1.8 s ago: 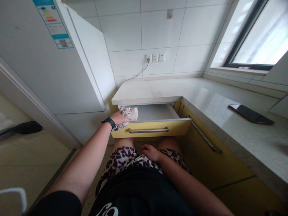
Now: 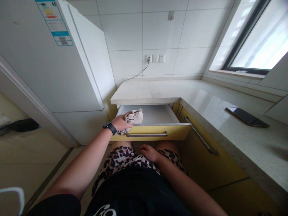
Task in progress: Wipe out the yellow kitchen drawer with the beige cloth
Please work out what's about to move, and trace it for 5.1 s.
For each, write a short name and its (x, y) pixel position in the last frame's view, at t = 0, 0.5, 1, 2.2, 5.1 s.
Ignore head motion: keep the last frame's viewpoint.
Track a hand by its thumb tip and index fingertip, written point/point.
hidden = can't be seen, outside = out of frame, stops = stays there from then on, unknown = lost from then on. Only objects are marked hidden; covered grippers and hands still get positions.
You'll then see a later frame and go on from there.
beige cloth: (133, 119) (126, 119) hidden (134, 122) (129, 122)
left hand: (133, 125)/(134, 117) (125, 126)/(127, 118) unknown

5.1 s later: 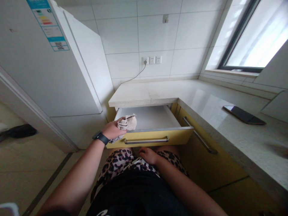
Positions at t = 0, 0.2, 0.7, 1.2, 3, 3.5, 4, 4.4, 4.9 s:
beige cloth: (127, 124) (136, 124) (134, 124) (112, 124) (169, 124) (184, 125) (161, 126) (127, 127) (100, 124)
left hand: (126, 130)/(127, 123) (134, 130)/(135, 121) (132, 132)/(134, 122) (114, 130)/(114, 126) (165, 132)/(167, 122) (181, 134)/(181, 124) (159, 134)/(159, 124) (126, 134)/(126, 122) (105, 128)/(99, 121)
right hand: (141, 154)/(138, 153) (141, 154)/(138, 154) (141, 154)/(138, 154) (141, 154)/(138, 154) (140, 154)/(137, 154) (138, 155)/(134, 151) (142, 152)/(139, 148) (141, 152)/(139, 147) (145, 146)/(141, 146)

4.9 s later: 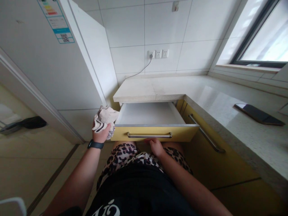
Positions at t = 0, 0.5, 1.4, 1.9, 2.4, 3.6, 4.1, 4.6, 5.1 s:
beige cloth: (106, 119) (107, 119) (167, 133) (165, 133) (144, 131) (143, 131) (150, 134) (171, 130) (187, 124)
yellow drawer with metal handle: (150, 130) (150, 126) stops
left hand: (110, 123)/(104, 115) (111, 124)/(105, 118) (163, 135)/(170, 132) (161, 133)/(167, 129) (141, 134)/(146, 127) (143, 129)/(144, 125) (147, 128)/(149, 126) (158, 127)/(155, 121) (138, 116)/(135, 120)
right hand: (149, 142)/(145, 142) (153, 138)/(150, 136) (145, 147)/(141, 142) (145, 149)/(141, 148) (145, 150)/(143, 151) (151, 136)/(145, 136) (161, 129)/(145, 130) (178, 128)/(166, 124) (177, 127)/(185, 121)

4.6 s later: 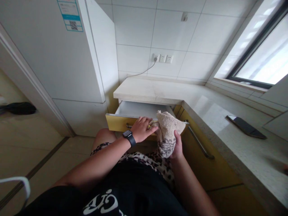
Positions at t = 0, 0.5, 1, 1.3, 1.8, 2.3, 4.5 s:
beige cloth: (168, 132) (182, 128) (175, 135) (170, 136) (169, 126) (158, 126) hidden
left hand: (156, 128)/(154, 121) (137, 115)/(132, 119) (138, 115)/(133, 119) (138, 116)/(132, 120) (137, 117)/(132, 122) stops
right hand: (175, 130)/(163, 126) (173, 130)/(181, 125) (171, 134)/(180, 132) (165, 134)/(174, 133) (164, 135)/(165, 126) (161, 137)/(157, 126) unknown

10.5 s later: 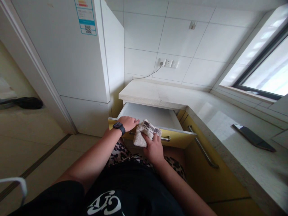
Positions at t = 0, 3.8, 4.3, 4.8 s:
beige cloth: (146, 132) (158, 94) (160, 96) (160, 96)
yellow drawer with metal handle: (151, 131) (150, 112) stops
left hand: (140, 120)/(135, 125) (138, 119)/(131, 119) (136, 122)/(134, 123) (149, 123)/(149, 124)
right hand: (147, 146)/(143, 133) (161, 96)/(157, 92) (166, 102)/(161, 94) (182, 103)/(181, 99)

